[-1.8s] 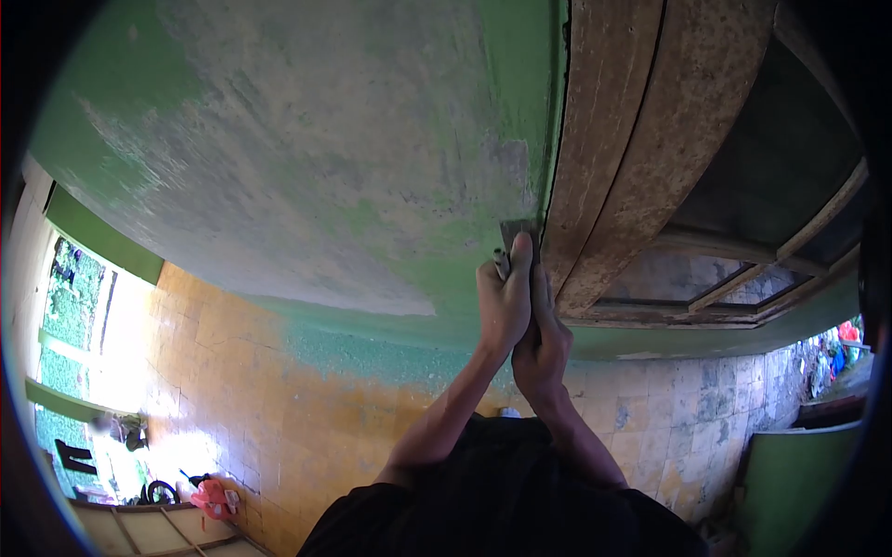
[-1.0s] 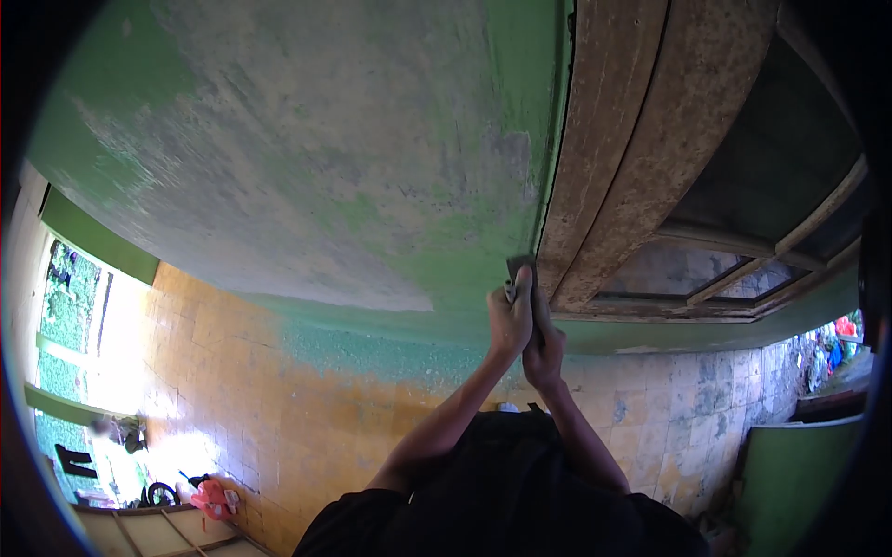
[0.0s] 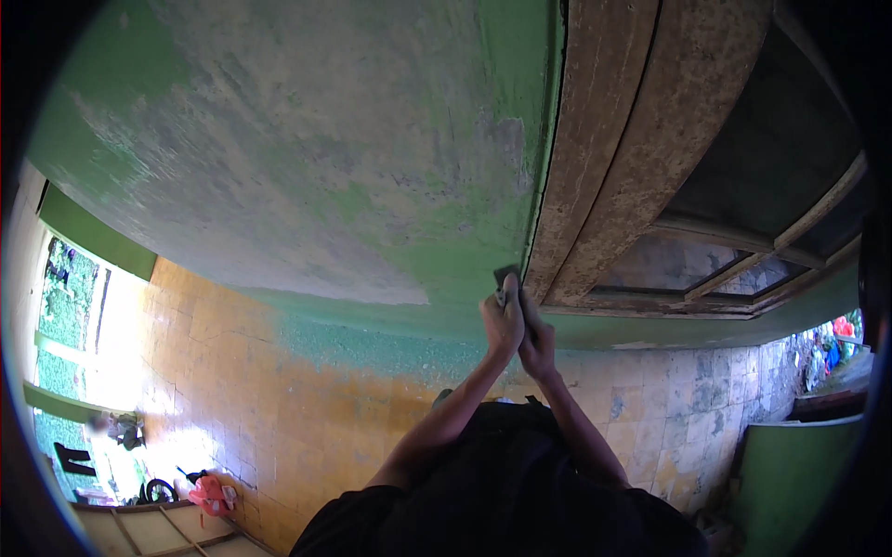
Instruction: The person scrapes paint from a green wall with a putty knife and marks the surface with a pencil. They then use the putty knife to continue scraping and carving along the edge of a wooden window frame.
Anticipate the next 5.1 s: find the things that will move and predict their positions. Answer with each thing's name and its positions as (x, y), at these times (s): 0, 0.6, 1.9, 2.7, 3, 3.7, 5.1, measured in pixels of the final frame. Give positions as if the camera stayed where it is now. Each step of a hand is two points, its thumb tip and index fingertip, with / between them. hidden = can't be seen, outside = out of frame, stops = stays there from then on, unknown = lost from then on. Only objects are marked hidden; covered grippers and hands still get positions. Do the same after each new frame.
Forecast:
metal putty knife with dark handle: (517, 304) (528, 292) (523, 284) (539, 279) (551, 272) (530, 282) (518, 293)
short stubby pencil: (499, 297) (503, 280) (506, 318) (538, 318) (552, 313) (522, 314) (479, 286)
left hand: (510, 272)/(511, 306) (516, 261)/(514, 297) (526, 296)/(498, 241) (565, 298)/(508, 238) (575, 285)/(513, 235) (549, 293)/(488, 235) (491, 262)/(520, 263)
right hand: (519, 321)/(522, 287) (523, 307)/(529, 274) (522, 327)/(531, 286) (551, 317)/(542, 274) (566, 313)/(552, 269) (545, 316)/(530, 272) (532, 318)/(531, 280)

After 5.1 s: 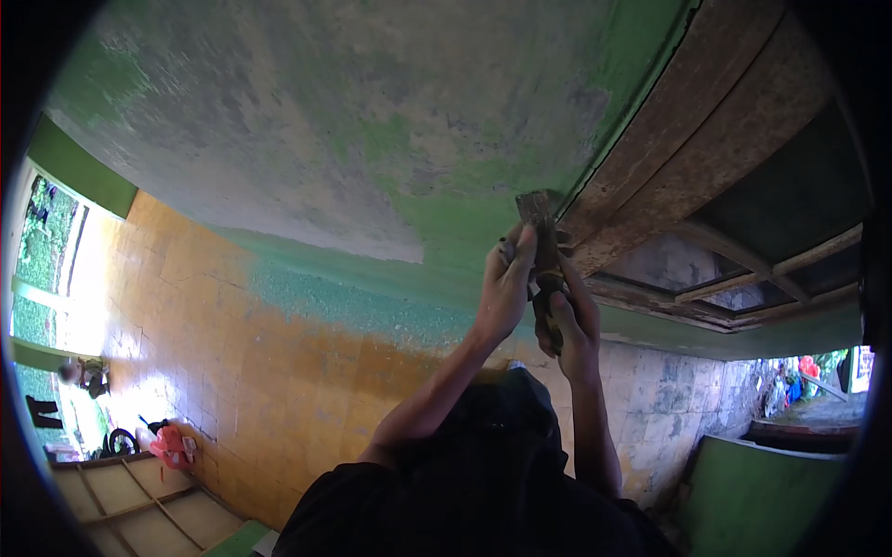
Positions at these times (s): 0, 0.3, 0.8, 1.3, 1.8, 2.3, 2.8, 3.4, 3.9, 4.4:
metal putty knife with dark handle: (545, 265) (545, 259) (534, 254) (520, 240) (513, 252) (517, 256) (530, 256) (538, 262) (539, 258) (539, 247)
short stubby pencil: (506, 251) (514, 237) (498, 234) (489, 217) (491, 233) (499, 232) (511, 229) (514, 236) (515, 229) (512, 221)
left hand: (525, 228)/(551, 234) (531, 216)/(551, 239) (517, 211)/(537, 243) (512, 191)/(522, 229) (515, 210)/(514, 246) (522, 215)/(519, 254) (538, 212)/(533, 253) (540, 215)/(549, 242) (542, 210)/(544, 247) (539, 200)/(543, 235)
right hand: (557, 292)/(556, 253) (550, 290)/(548, 262) (542, 283)/(540, 248) (519, 262)/(519, 230) (510, 273)/(510, 242) (509, 282)/(512, 253) (523, 283)/(529, 249) (539, 284)/(538, 251) (535, 283)/(530, 255) (537, 273)/(533, 241)

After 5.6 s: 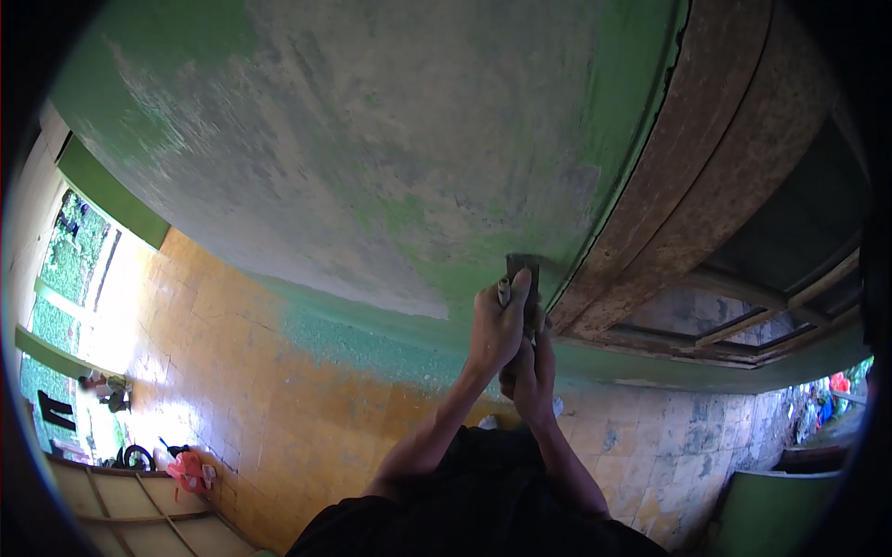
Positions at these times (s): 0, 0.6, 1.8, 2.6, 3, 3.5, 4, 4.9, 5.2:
metal putty knife with dark handle: (528, 315) (543, 318) (554, 322) (562, 312) (561, 322) (569, 308) (570, 311) (564, 320) (565, 317)
short stubby pencil: (503, 291) (521, 297) (531, 300) (538, 286) (538, 299) (544, 284) stops
left hand: (525, 271)/(531, 302) (541, 275)/(546, 308) (552, 275)/(559, 311) (562, 261)/(565, 301) (560, 274)/(563, 310) (569, 258)/(571, 299) (568, 260)/(573, 303) (565, 267)/(568, 309) (565, 265)/(568, 308)
right hand: (524, 335)/(520, 309) (543, 339)/(539, 311) (551, 345)/(547, 315) (561, 339)/(558, 305) (559, 342)/(560, 305) (566, 337)/(562, 300) (571, 330)/(569, 293) (562, 341)/(563, 304) (565, 338)/(563, 303)

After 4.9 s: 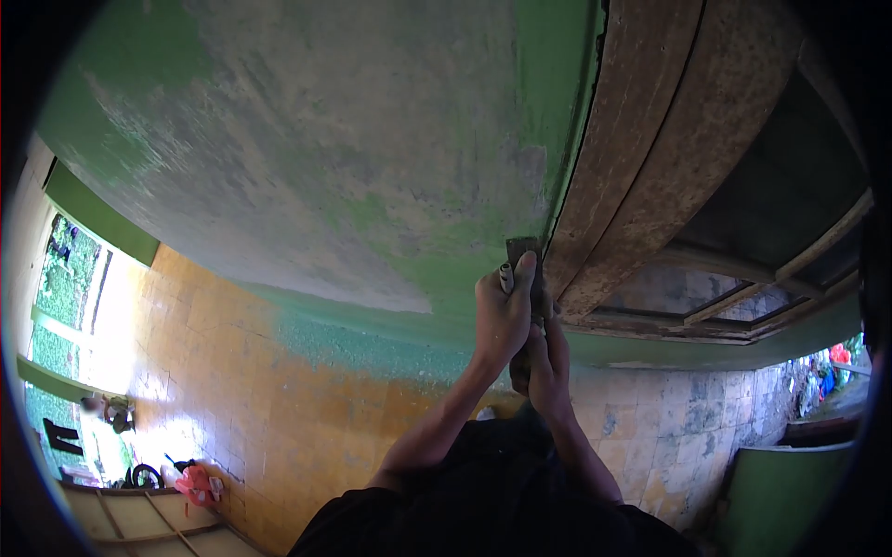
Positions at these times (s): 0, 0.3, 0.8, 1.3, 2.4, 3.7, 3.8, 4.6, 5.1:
left hand: (529, 251)/(537, 294) (529, 249)/(537, 292) (528, 248)/(531, 291) (515, 260)/(525, 299) (521, 247)/(529, 292) (526, 270)/(536, 306) (529, 261)/(540, 299) (529, 264)/(533, 305) (522, 248)/(531, 293)
right hand: (534, 326)/(534, 289) (536, 322)/(533, 288) (536, 321)/(533, 285) (523, 331)/(517, 303) (528, 316)/(517, 288) (529, 333)/(520, 315) (532, 326)/(521, 307) (531, 329)/(520, 313) (526, 317)/(511, 299)

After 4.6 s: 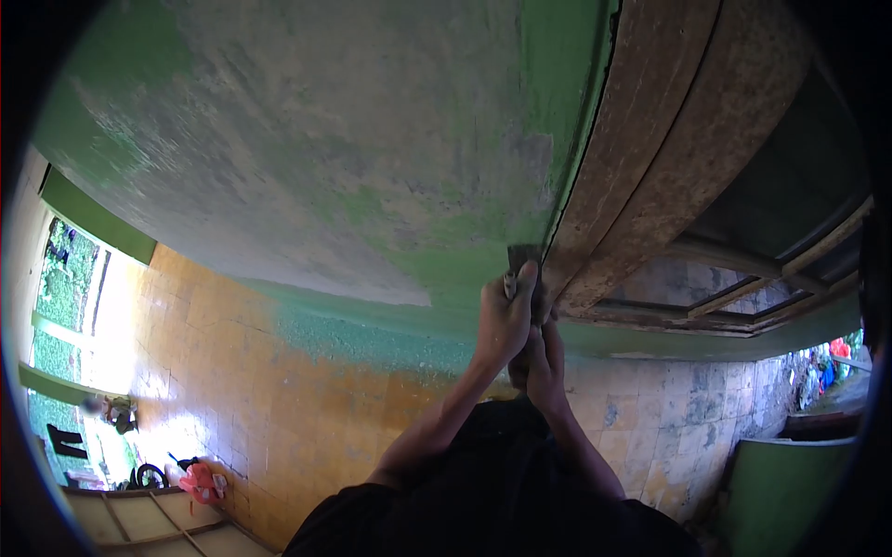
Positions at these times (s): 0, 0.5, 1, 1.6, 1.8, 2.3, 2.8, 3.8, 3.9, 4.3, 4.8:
metal putty knife with dark handle: (532, 308) (528, 290) (523, 305) (529, 297) (528, 307) (534, 306) (535, 298) (548, 366) (535, 351) (555, 307) (567, 310)
short stubby pencil: (510, 285) (502, 266) (497, 279) (503, 271) (503, 280) (507, 278) (506, 267) (469, 363) (483, 351) (536, 343) (555, 329)
left hand: (531, 258)/(536, 301) (525, 242)/(535, 288) (520, 250)/(530, 297) (525, 245)/(536, 292) (521, 252)/(533, 297) (528, 250)/(539, 299) (531, 238)/(540, 288) (476, 352)/(480, 358) (493, 340)/(495, 335) (556, 311)/(531, 255) (570, 300)/(542, 251)
right hand: (534, 325)/(522, 308) (529, 313)/(513, 294) (522, 325)/(509, 305) (531, 319)/(516, 306) (529, 323)/(517, 307) (533, 328)/(521, 311) (534, 320)/(520, 301) (552, 390)/(554, 361) (543, 380)/(545, 343) (564, 349)/(562, 300) (575, 343)/(567, 294)

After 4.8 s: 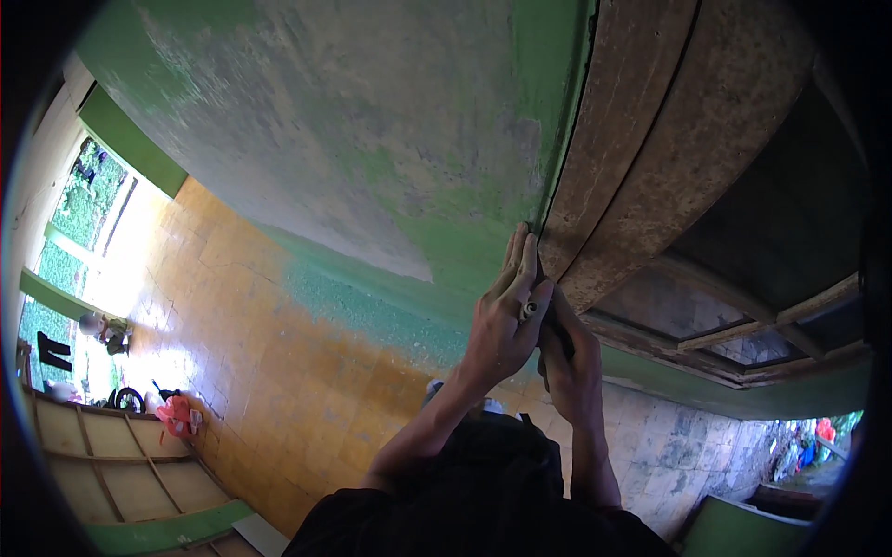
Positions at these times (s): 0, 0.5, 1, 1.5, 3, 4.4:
metal putty knife with dark handle: (544, 295) (539, 294) (535, 286) (535, 293) (532, 278) (538, 276)
right hand: (546, 329)/(549, 282) (536, 325)/(538, 283) (533, 323)/(535, 280) (531, 329)/(528, 291) (528, 312)/(531, 270) (537, 315)/(536, 273)

